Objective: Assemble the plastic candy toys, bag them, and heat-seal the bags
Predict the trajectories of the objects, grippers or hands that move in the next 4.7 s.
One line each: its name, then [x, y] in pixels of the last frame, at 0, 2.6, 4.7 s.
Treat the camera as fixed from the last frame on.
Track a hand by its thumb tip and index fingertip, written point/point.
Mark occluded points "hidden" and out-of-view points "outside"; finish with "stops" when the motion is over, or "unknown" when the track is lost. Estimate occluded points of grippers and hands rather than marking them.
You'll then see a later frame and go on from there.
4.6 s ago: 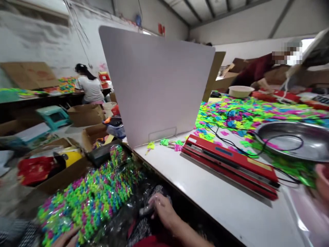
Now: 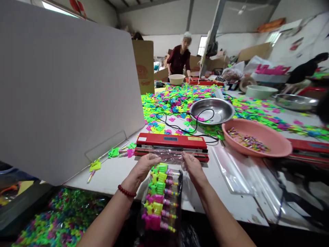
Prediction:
clear bag of colorful candy toys: [162, 199] [172, 181] [173, 181]
left hand: [161, 156]/[158, 159] [159, 142]/[155, 142] [164, 133]/[162, 137]
right hand: [183, 152]/[181, 159] [179, 152]/[179, 150] [178, 153]/[178, 150]

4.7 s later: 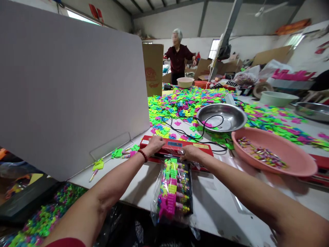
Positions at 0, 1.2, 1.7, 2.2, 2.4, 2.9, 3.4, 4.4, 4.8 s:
clear bag of colorful candy toys: [174, 189] hidden [112, 172] [110, 166] stops
clear bag of colorful candy toys: hidden hidden hidden hidden [58, 237] outside [100, 229] [171, 205] [176, 217]
left hand: [168, 137]/[166, 141] [108, 233]/[110, 237] unknown

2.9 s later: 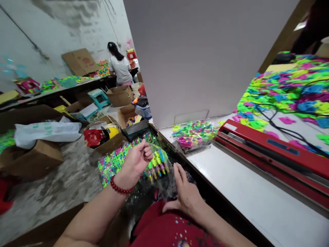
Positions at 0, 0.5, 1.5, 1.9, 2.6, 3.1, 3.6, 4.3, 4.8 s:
clear bag of colorful candy toys: [157, 167] [239, 177] [300, 213] [290, 226] [251, 193] [254, 190] [252, 183] [257, 185] [250, 183]
left hand: [148, 141]/[146, 147] [204, 107]/[208, 122] [291, 156]/[273, 160] [285, 152]/[265, 158] [240, 145]/[242, 152] [247, 146]/[239, 149] [246, 144]/[246, 148] [243, 143]/[241, 141] unknown
right hand: [163, 208]/[174, 164] [297, 180]/[259, 165] outside outside [321, 187]/[314, 195] [319, 190]/[307, 194] [312, 182]/[296, 186] outside/[319, 184] [277, 159]/[282, 159]

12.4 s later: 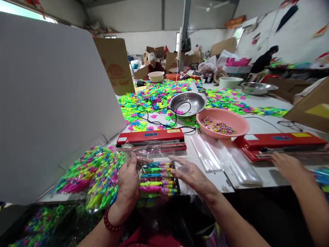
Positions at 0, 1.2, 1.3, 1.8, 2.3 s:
left hand: [136, 152]/[145, 159] [140, 150]/[142, 156] [138, 149]/[142, 156] [141, 159]/[146, 152] [138, 157]/[138, 154]
right hand: [172, 172]/[169, 158] [174, 146]/[173, 152] [174, 145]/[173, 152] [174, 156]/[168, 149] [176, 150]/[173, 146]

